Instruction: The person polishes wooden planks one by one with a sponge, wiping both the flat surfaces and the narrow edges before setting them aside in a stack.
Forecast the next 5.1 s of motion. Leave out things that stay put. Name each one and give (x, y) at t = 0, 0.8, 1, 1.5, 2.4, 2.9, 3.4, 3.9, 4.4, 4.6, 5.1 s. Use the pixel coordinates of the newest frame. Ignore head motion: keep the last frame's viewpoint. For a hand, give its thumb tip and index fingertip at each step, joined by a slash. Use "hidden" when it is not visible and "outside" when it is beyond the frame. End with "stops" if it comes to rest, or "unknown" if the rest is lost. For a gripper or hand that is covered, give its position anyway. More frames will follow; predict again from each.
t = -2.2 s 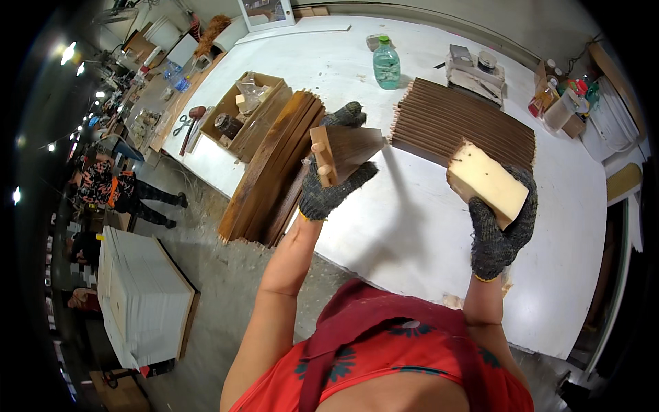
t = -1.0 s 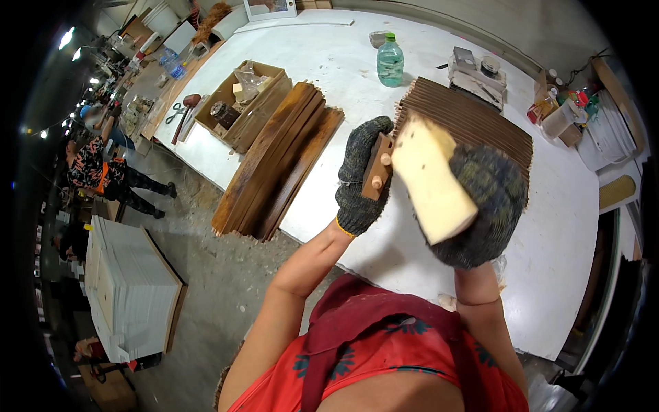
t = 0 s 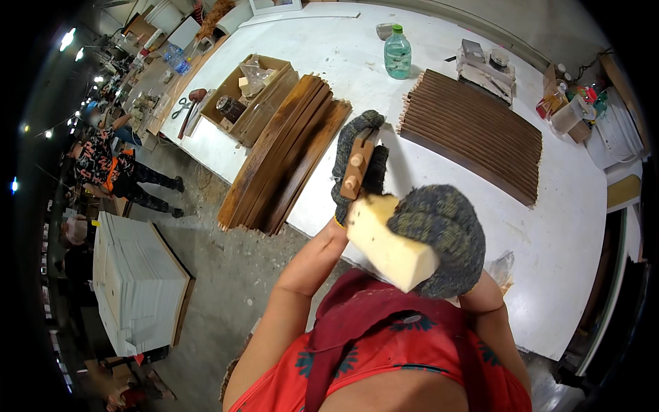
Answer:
yellow sponge: (389, 244) (468, 199) (458, 192) (459, 32) (443, 208) (399, 14) (377, 207) (454, 231) (475, 209) (461, 216) (411, 253)
curved brown wooden plank: (357, 165) (295, 127) (299, 122) (374, 131) (331, 144) (378, 157) (350, 138) (328, 146) (366, 145) (374, 145) (378, 149)
left hand: (383, 167)/(373, 139) (293, 122)/(288, 99) (291, 115)/(299, 96) (369, 151)/(369, 141) (322, 138)/(305, 116) (377, 143)/(399, 151) (328, 109)/(359, 110) (284, 96)/(303, 87) (347, 119)/(352, 106) (374, 140)/(373, 119) (379, 143)/(372, 125)
right hand: (400, 244)/(394, 208) (472, 218)/(482, 180) (461, 210)/(472, 174) (433, 70)/(493, 19) (440, 221)/(452, 191) (395, 20)/outside (384, 227)/(376, 188) (458, 242)/(459, 208) (489, 216)/(463, 202) (489, 220)/(458, 201) (426, 280)/(411, 253)

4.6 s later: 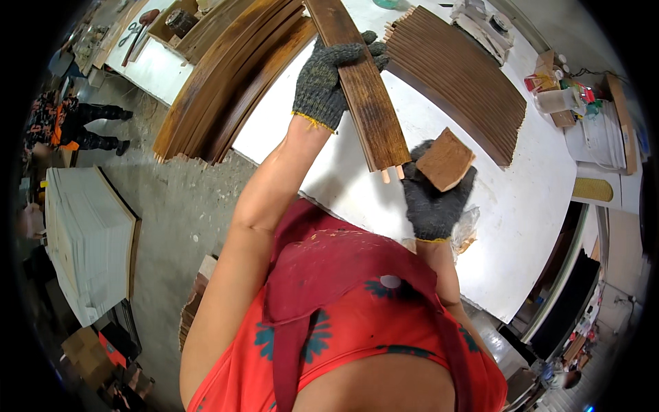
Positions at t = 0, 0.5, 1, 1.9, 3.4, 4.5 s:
yellow sponge: (445, 161) (387, 194) (418, 200) (457, 200) (433, 184) (441, 199)
curved brown wooden plank: (352, 62) (357, 67) (354, 63) (342, 63) (366, 78) (360, 79)
left hand: (356, 54)/(356, 33) (361, 59)/(354, 40) (358, 54)/(357, 37) (345, 40)/(368, 27) (371, 65)/(392, 52) (368, 58)/(384, 43)
right hand: (476, 172)/(444, 144) (401, 227)/(390, 194) (425, 227)/(425, 195) (440, 209)/(464, 183) (421, 207)/(441, 164) (435, 219)/(449, 177)

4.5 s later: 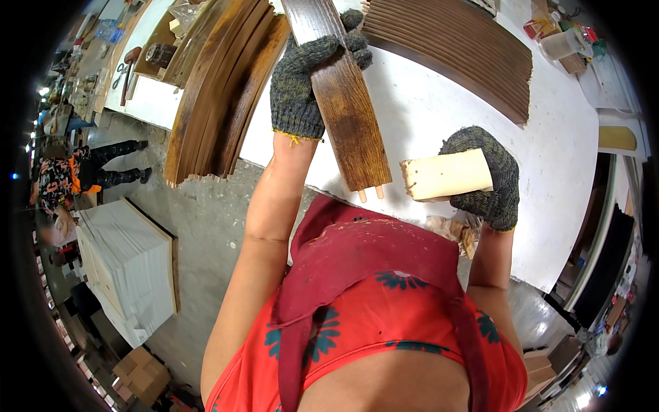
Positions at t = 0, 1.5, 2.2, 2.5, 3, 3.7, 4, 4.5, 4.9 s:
yellow sponge: (446, 175) (420, 137) (464, 150) (423, 152) (458, 174) (442, 159) (436, 160) (436, 162) (429, 162)
curved brown wooden plank: (332, 66) (347, 65) (352, 69) (351, 71) (329, 85) (258, 83) (258, 73) (268, 77) (278, 77)
left hand: (330, 43)/(348, 21) (330, 32)/(348, 18) (328, 40)/(348, 26) (328, 41)/(345, 29) (326, 69)/(345, 64) (256, 103)/(246, 85) (244, 99)/(239, 76) (262, 104)/(249, 85) (282, 109)/(276, 84)
right hand: (442, 199)/(452, 149) (422, 168)/(441, 120) (437, 161)/(463, 135) (410, 169)/(428, 146) (456, 196)/(466, 157) (445, 172)/(451, 144) (440, 171)/(444, 144) (440, 172)/(444, 148) (435, 172)/(438, 148)

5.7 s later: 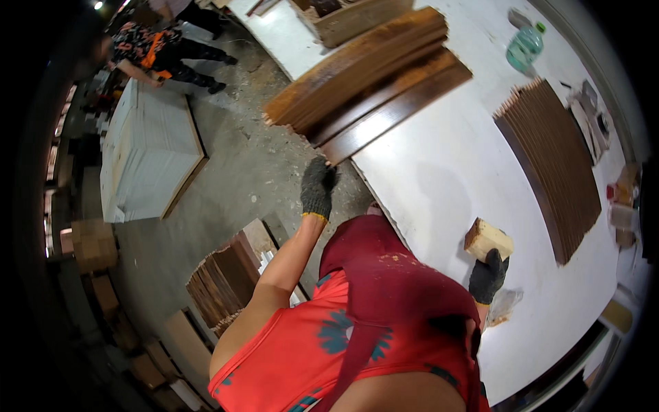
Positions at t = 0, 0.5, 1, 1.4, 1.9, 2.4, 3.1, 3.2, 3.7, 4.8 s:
yellow sponge: (488, 241) (482, 247) (481, 240) (482, 241) (486, 246) (555, 272) (556, 295) (559, 305) (594, 308) (604, 246)
curved brown wooden plank: (396, 114) (412, 119) (393, 104) (378, 95) (384, 94) stops
curved brown wooden plank: (532, 185) (532, 185) (532, 185) (532, 185) (532, 185) (532, 185) (537, 199) (545, 207) (535, 143) (480, 127)
left hand: (320, 164)/(322, 163) (343, 170)/(349, 161) (317, 160)/(321, 157) (305, 138)/(309, 136) (300, 149)/(303, 148) (376, 191)/(384, 178) (465, 231)/(485, 209) (494, 231)/(528, 212) (562, 183)/(584, 169) (528, 157)/(533, 123)
right hand: (496, 253)/(499, 234) (486, 257)/(492, 237) (487, 253)/(493, 232) (488, 253)/(494, 233) (490, 257)/(496, 239) (558, 281)/(560, 272) (555, 312)/(560, 298) (557, 325)/(566, 306) (581, 326)/(604, 306) (571, 248)/(634, 255)

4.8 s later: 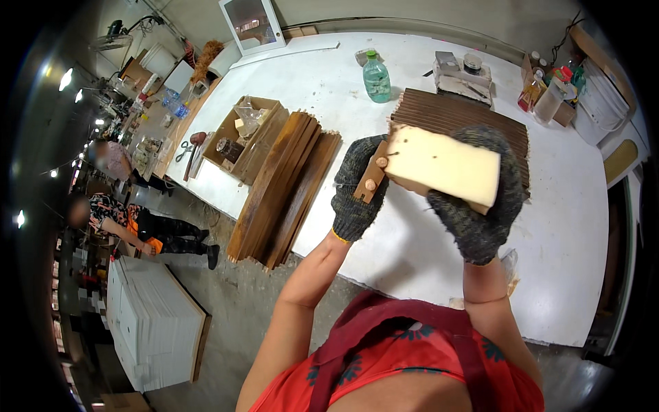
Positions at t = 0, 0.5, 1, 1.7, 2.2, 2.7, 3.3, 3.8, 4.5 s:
yellow sponge: (443, 167) (395, 244) (447, 191) (369, 195) (403, 215) (439, 175) (398, 142) (307, 95) (388, 211)
curved brown wooden plank: (373, 173) (347, 160) (343, 149) (345, 172) (347, 161) (314, 152) (335, 146) (330, 149) (265, 182)
left hand: (377, 173)/(374, 146) (366, 174)/(353, 166) (366, 164)/(344, 136) (363, 169)/(357, 146) (360, 172)/(349, 161) (326, 173)/(288, 133) (310, 155)/(312, 138) (318, 178)/(318, 162) (209, 181)/(229, 166)
right hand: (425, 198)/(476, 133) (393, 272)/(398, 216) (440, 217)/(467, 165) (364, 233)/(370, 179) (393, 249)/(418, 188) (445, 192)/(453, 149) (396, 162)/(418, 113) (319, 129)/(331, 69) (385, 221)/(392, 199)

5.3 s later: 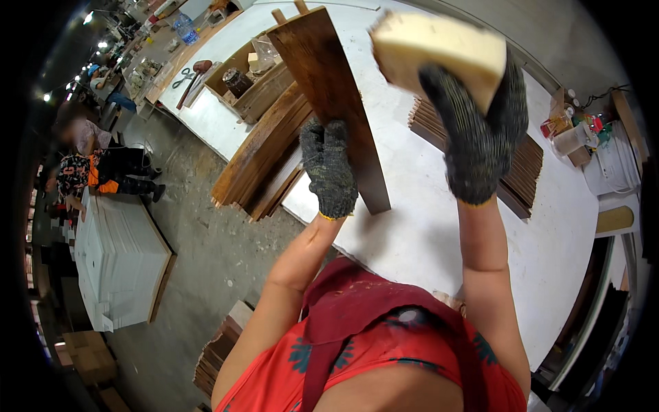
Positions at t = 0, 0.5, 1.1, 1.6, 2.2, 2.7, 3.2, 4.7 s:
yellow sponge: (438, 57) (389, 138) (397, 196) (400, 219) (465, 228) (413, 266) (461, 235) (461, 256)
curved brown wooden plank: (342, 113) (335, 113) (341, 110) (318, 116) (365, 140) (383, 147) (371, 153) (373, 158)
left hand: (340, 129)/(335, 120) (330, 123)/(331, 121) (358, 138)/(353, 131) (323, 128)/(321, 118) (350, 117)/(359, 109) (375, 125)/(379, 118) (360, 119)/(368, 110) (365, 124)/(376, 117)
right hand: (427, 82)/(463, 45) (379, 151)/(399, 123) (392, 201)/(403, 187) (399, 222)/(411, 206) (459, 237)/(480, 214) (423, 292)/(413, 268) (463, 250)/(466, 228) (444, 268)/(467, 239)

